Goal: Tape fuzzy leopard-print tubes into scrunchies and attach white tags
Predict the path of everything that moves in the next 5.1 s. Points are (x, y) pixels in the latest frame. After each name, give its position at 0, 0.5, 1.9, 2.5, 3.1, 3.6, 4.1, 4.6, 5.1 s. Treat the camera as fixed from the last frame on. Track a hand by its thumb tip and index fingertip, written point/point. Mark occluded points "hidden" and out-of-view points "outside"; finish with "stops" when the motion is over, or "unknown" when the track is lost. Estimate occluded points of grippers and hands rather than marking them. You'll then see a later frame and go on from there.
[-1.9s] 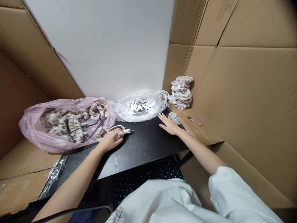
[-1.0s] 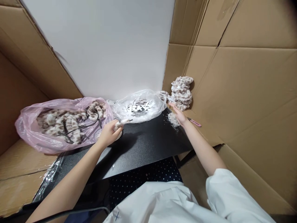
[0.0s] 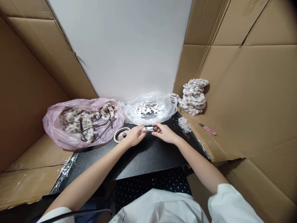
fuzzy leopard-print tube: (147, 129) (144, 133) (144, 135) (143, 134) (142, 130) (127, 128) (119, 106) (113, 112) (118, 118)
left hand: (146, 132)/(144, 135) (147, 133)/(145, 138) (146, 136)/(144, 139) (146, 136)/(143, 139) (140, 123)/(142, 127) (123, 92)/(126, 102) (87, 70)/(95, 81) (63, 81)/(72, 90) unknown
right hand: (153, 133)/(151, 127) (148, 131)/(148, 131) (145, 136)/(145, 136) (148, 133)/(148, 134) (135, 133)/(133, 126) (124, 109)/(125, 115) (136, 122)/(137, 127) (147, 132)/(148, 134) (158, 134)/(159, 138)

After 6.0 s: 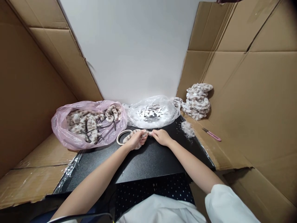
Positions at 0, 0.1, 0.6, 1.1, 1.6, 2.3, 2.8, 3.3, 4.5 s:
fuzzy leopard-print tube: (135, 133) (134, 132) (133, 134) (135, 132) (133, 133) (129, 136) (130, 136) (129, 136) (131, 134)
small white tag: hidden hidden hidden hidden hidden (149, 129) (147, 130) (149, 131) (148, 135)
right hand: (151, 134)/(152, 137) (151, 134)/(151, 135) (150, 134)/(148, 134) (153, 119)/(151, 119) (148, 117)/(149, 114) (151, 128)/(151, 129) (147, 131)/(148, 130) (147, 132)/(148, 132) (146, 136)/(144, 132)

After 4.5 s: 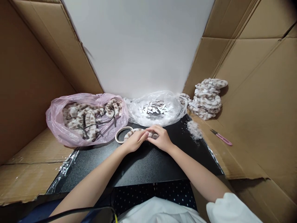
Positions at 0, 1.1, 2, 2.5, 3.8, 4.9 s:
fuzzy leopard-print tube: (132, 133) (134, 137) (135, 138) (135, 139) (133, 144) (131, 137)
white tape roll: (124, 135) (124, 135) (124, 135) (124, 135) (125, 135) (159, 138)
small white tag: (151, 134) (158, 141) (159, 140) (158, 142) hidden hidden
left hand: (150, 133)/(148, 139) (156, 136)/(157, 136) (156, 134)/(155, 133) (157, 134)/(156, 133) (160, 155)/(166, 157) (155, 138)/(151, 148)
right hand: (148, 136)/(146, 131) (154, 135)/(151, 132) (153, 131)/(157, 136) (155, 138)/(155, 133) (135, 132)/(133, 132) (168, 133)/(169, 136)

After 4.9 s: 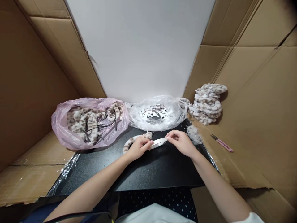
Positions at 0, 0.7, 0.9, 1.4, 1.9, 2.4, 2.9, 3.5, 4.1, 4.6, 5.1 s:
fuzzy leopard-print tube: (131, 141) (131, 140) (130, 139) (129, 139) (129, 138) (128, 138) (127, 136) stops
white tape roll: (158, 143) (156, 142) (155, 142) (152, 144) (152, 146) (151, 145) (149, 144) (148, 145) (148, 147) (147, 147) (147, 143)
strip of white tape: hidden (176, 148) (176, 148) (167, 142) (167, 153) (167, 154) (157, 146) (157, 149) (155, 156) (154, 153) (163, 140)
left hand: (155, 143)/(150, 152) (157, 148)/(154, 152) (156, 148)/(154, 152) (154, 150)/(150, 155) (153, 152)/(149, 155) (153, 150)/(149, 155) (150, 144)/(143, 148) (150, 145)/(143, 148) (149, 154)/(145, 159) (151, 149)/(141, 154) (150, 144)/(143, 150)
right hand: (167, 138)/(168, 141) (189, 147)/(192, 152) (195, 148)/(197, 153) (179, 141)/(181, 139) (158, 154)/(158, 142) (162, 145)/(156, 142) (160, 148)/(163, 151) (161, 152)/(164, 155) (157, 157)/(161, 161) (156, 157)/(156, 158) (162, 147)/(164, 150)

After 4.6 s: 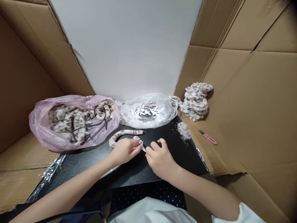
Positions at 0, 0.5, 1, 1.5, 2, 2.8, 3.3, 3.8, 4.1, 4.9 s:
fuzzy leopard-print tube: (117, 134) (116, 134) (117, 134) (124, 132) (123, 134) (134, 141) (134, 140) (141, 133) (146, 123) (139, 126)
strip of white tape: (144, 150) (153, 136) (174, 112) (160, 121) (146, 130) (142, 133) (143, 135) (150, 139) (153, 119) (147, 119)
left hand: (141, 146)/(131, 151) (141, 142)/(134, 147) (142, 141)/(140, 141) (142, 132)/(138, 139) (141, 132)/(138, 134) (142, 133)/(141, 133) (143, 134)/(143, 132) (144, 128)/(145, 129) (148, 124)/(151, 125) (145, 127)/(147, 125)
right hand: (147, 153)/(146, 155) (152, 143)/(154, 146) (161, 129)/(171, 109) (142, 133)/(155, 112) (145, 131)/(152, 115) (142, 134)/(143, 140) (141, 135)/(143, 141) (147, 125)/(149, 136) (149, 110)/(147, 115) (144, 121)/(150, 116)

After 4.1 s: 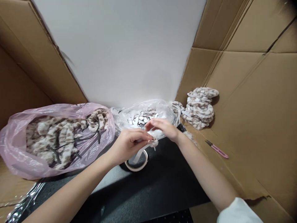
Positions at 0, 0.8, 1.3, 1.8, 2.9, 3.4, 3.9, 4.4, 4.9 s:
fuzzy leopard-print tube: (148, 140) (138, 142) (134, 156) (125, 166) (121, 166) (125, 160) (125, 160) (139, 146) (131, 146)
strip of white tape: (155, 134) (148, 133) (149, 138) (150, 141) (147, 138) (145, 141) (144, 143) (143, 147) (154, 157)
left hand: (150, 142)/(154, 142) (146, 143)/(149, 140) (148, 144)/(150, 143) (147, 144)/(149, 146) (147, 142)/(142, 145) (146, 141)/(141, 139) (144, 142)/(145, 141) (145, 148)/(147, 147) (149, 161)/(152, 164)
right hand: (150, 122)/(148, 128) (144, 135)/(151, 128) (146, 135)/(153, 132) (147, 137)/(153, 132) (147, 141)/(154, 134) (148, 145)/(150, 142) (147, 147)/(149, 145) (150, 137)/(146, 139) (147, 148)/(152, 157)

